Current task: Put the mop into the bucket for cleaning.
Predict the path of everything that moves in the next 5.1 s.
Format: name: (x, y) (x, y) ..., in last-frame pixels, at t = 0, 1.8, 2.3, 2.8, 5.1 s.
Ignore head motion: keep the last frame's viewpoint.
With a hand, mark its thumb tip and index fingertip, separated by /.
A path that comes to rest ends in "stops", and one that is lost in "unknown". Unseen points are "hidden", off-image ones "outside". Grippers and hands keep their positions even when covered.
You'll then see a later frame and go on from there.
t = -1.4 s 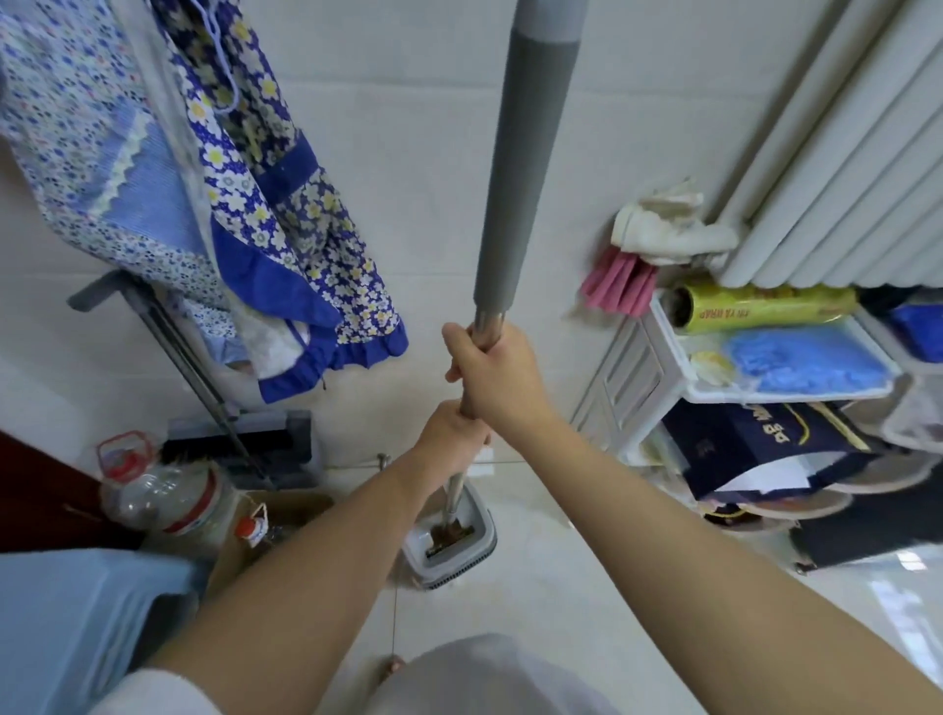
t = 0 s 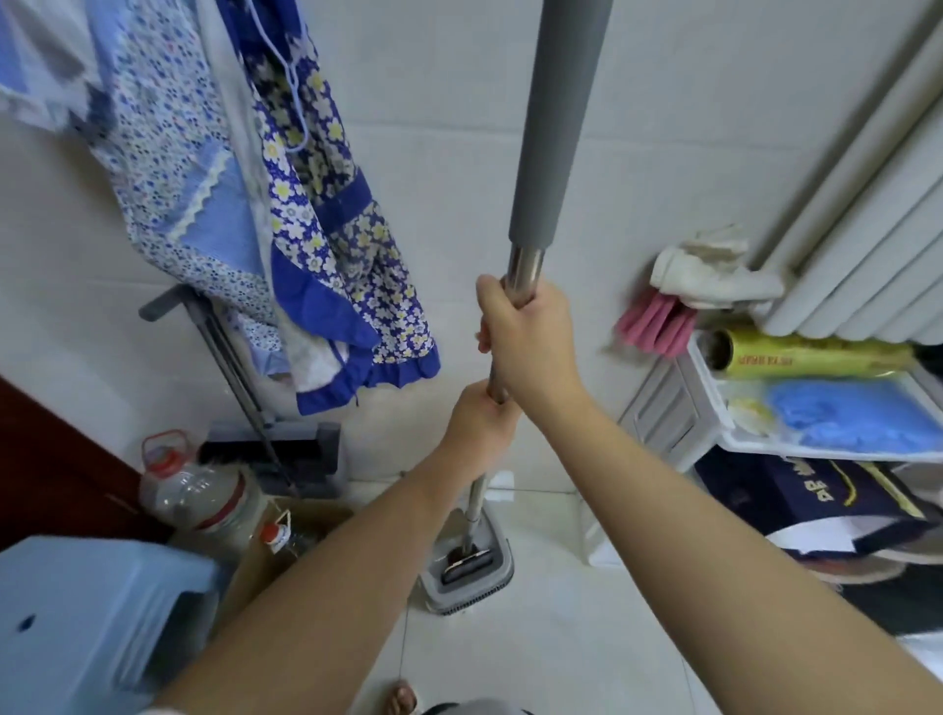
gray flat mop with metal pole: (495, 398) (518, 334) (503, 420) (510, 253) (469, 367)
left hand: (518, 400)/(505, 409) (564, 220)/(550, 244) (511, 426)/(515, 442) (556, 129)/(560, 133) (467, 412)/(467, 394)
right hand: (487, 287)/(498, 309) outside (484, 331)/(496, 367) outside (440, 362)/(455, 368)

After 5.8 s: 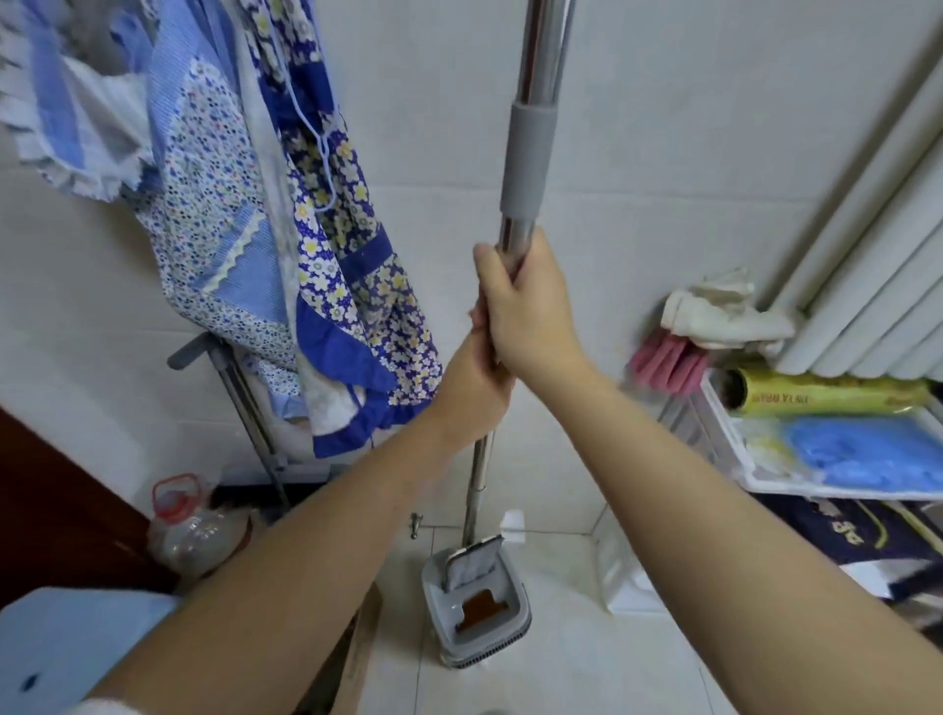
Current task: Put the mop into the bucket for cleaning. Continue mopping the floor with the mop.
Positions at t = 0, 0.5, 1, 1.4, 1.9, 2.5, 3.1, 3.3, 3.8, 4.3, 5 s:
gray flat mop with metal pole: (504, 295) (495, 376) (506, 300) (505, 417) (513, 230) (511, 437) (514, 281) (573, 307) outside outside outside
left hand: (506, 364)/(522, 339) (500, 401)/(499, 406) (524, 318)/(517, 320) (500, 465)/(499, 467) (531, 260)/(519, 272) (507, 485)/(502, 488) (550, 357)/(521, 380) (587, 359)/(561, 391) outside outside outside
right hand: (480, 252)/(497, 265) (466, 322)/(482, 337) (483, 186)/(500, 217) (477, 411)/(491, 426) (500, 55)/(520, 113) (491, 434)/(501, 460) outside (597, 438)/(597, 439) outside outside unknown

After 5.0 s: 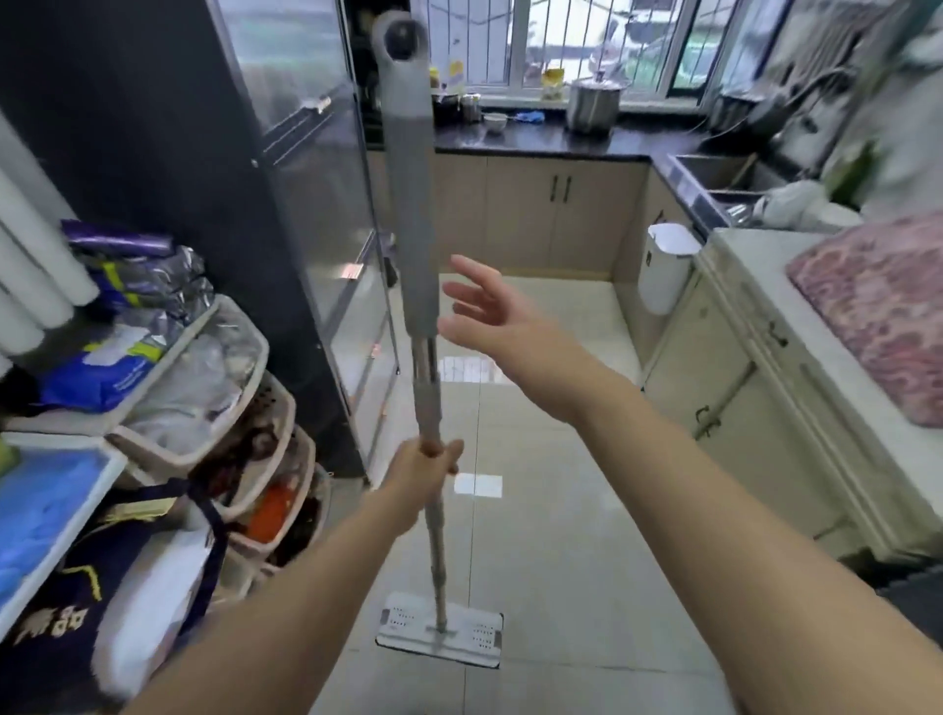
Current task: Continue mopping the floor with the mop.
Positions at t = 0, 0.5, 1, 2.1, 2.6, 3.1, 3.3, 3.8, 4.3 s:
gray flat mop with metal pole: (429, 413) (532, 328) (576, 321) (557, 203) (567, 179) (509, 165) (479, 167) (465, 172) (492, 150)
left hand: (463, 439)/(457, 455) (552, 357)/(535, 364) (585, 332)/(596, 344) (578, 214)/(579, 216) (580, 190)/(581, 196) (520, 169)/(525, 172) (490, 176)/(494, 177) (478, 180)/(474, 181) (495, 166)/(495, 165)
right hand: (437, 316)/(444, 270) (526, 192)/(537, 215) (598, 351)/(588, 337) (594, 197)/(586, 192) (605, 165)/(597, 170) (548, 147)/(543, 155) (511, 152)/(510, 160) (502, 166)/(501, 173) (516, 133)/(518, 136)

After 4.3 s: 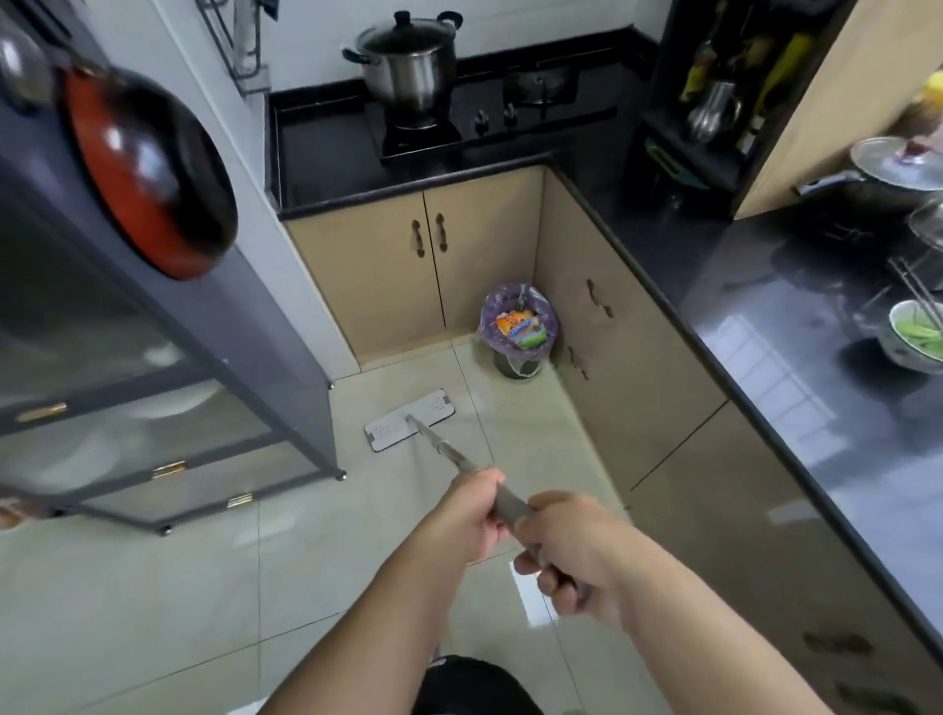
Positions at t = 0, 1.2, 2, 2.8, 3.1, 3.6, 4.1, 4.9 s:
gray flat mop with metal pole: (463, 464) (370, 462) (325, 454) (383, 424) (369, 378) (488, 520) (529, 484) (483, 381)
left hand: (500, 486)/(499, 486) (425, 495)/(430, 492) (371, 485)/(376, 487) (431, 446)/(433, 449) (403, 396)/(404, 400) (534, 534)/(532, 538) (572, 516)/(577, 508) (504, 424)/(508, 419)
right hand: (527, 526)/(520, 537) (400, 559)/(392, 555) (367, 536)/(351, 522) (425, 484)/(414, 487) (399, 420)/(387, 423) (530, 589)/(519, 566) (618, 578)/(586, 553) (500, 434)/(501, 439)

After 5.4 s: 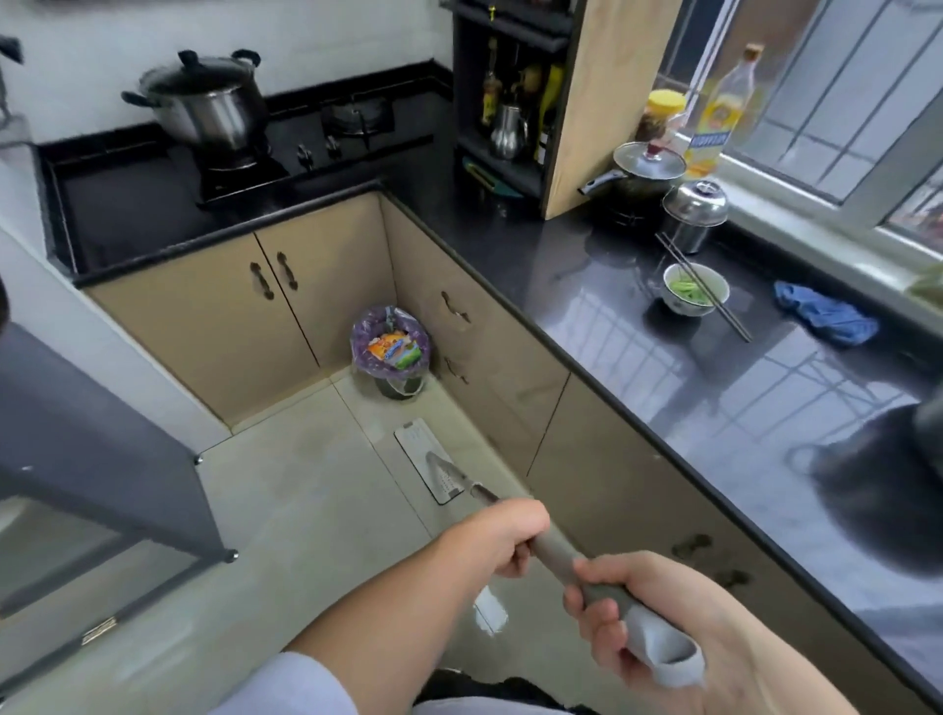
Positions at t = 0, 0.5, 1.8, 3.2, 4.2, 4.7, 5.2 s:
gray flat mop with metal pole: (489, 500) (465, 440) (392, 435) (489, 522) (313, 375) (476, 425) (422, 374)
small trash bin with purple liner: (392, 351) (392, 351) (266, 376) (218, 448) stops
left hand: (530, 535)/(538, 529) (485, 490)/(483, 480) (427, 449)/(420, 447) (533, 551)/(541, 545) (351, 401)/(353, 403) (523, 446)/(530, 450) (452, 403)/(448, 406)
right hand: (567, 580)/(560, 579) (475, 533)/(477, 537) (467, 501)/(471, 492) (604, 590)/(587, 587) (333, 396)/(323, 401) (544, 428)/(525, 438) (445, 417)/(443, 413)

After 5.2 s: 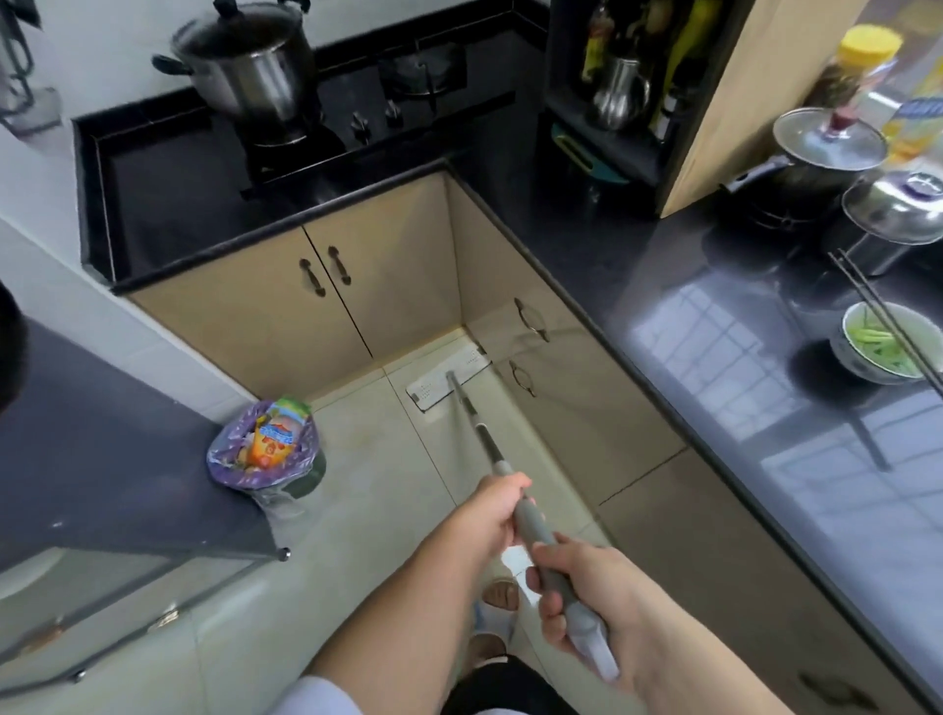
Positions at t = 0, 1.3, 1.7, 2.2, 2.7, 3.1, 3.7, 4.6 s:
gray flat mop with metal pole: (498, 461) outside outside (433, 441) (467, 668) outside outside outside
left hand: (531, 487)/(527, 493) outside outside (451, 451)/(452, 452) (479, 704)/(488, 683) outside outside outside
right hand: (533, 558)/(528, 545) outside outside (431, 515)/(428, 515) outside unknown

